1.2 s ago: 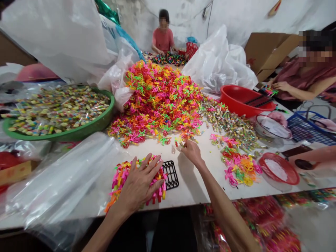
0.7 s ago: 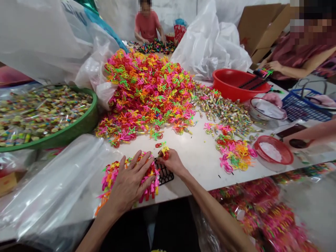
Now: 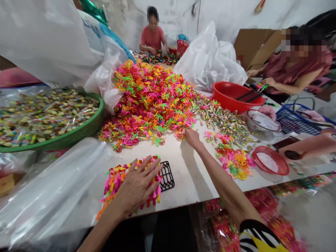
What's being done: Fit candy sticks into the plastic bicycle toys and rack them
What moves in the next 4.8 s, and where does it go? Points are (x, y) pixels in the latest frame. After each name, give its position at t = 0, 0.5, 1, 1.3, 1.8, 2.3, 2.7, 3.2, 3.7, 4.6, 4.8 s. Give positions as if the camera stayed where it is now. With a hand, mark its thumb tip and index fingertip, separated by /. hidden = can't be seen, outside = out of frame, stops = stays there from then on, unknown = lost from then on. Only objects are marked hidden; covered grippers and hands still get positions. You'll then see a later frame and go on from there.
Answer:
orange bicycle toy: (181, 134) (173, 163) (173, 176) (163, 185) (158, 190) stops
red and yellow bicycle toy: hidden (184, 137) (184, 137) (184, 137) (185, 139) (168, 159) (162, 162) (159, 170) stops
green bicycle toy: (158, 141) (158, 141) (158, 141) (158, 141) (158, 141) (158, 141) (158, 141) (156, 139) (175, 149) (173, 160) (173, 157)
left hand: (157, 182)/(164, 166) (157, 182)/(164, 166) (157, 182)/(164, 166) (158, 182)/(163, 165) (158, 177)/(163, 162) (154, 183)/(160, 166) (154, 183)/(160, 165) (156, 182)/(161, 165) (155, 183)/(161, 164) (172, 150)/(170, 147) (174, 142)/(176, 142)
right hand: (188, 135)/(184, 135) (174, 172)/(174, 170) (165, 182)/(167, 182) (162, 188)/(159, 187) (190, 141)/(189, 142) (171, 166)/(171, 165) (160, 167)/(160, 168) (162, 142)/(159, 141) (184, 147)/(182, 146) (182, 148)/(182, 150) (183, 148)/(182, 150)

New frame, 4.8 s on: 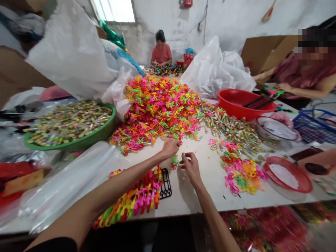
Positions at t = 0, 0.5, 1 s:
left hand: (176, 148)/(178, 148) (178, 157)/(175, 154) (188, 156)/(185, 154)
right hand: (184, 154)/(183, 156) (186, 163)/(185, 165) (189, 157)/(189, 157)

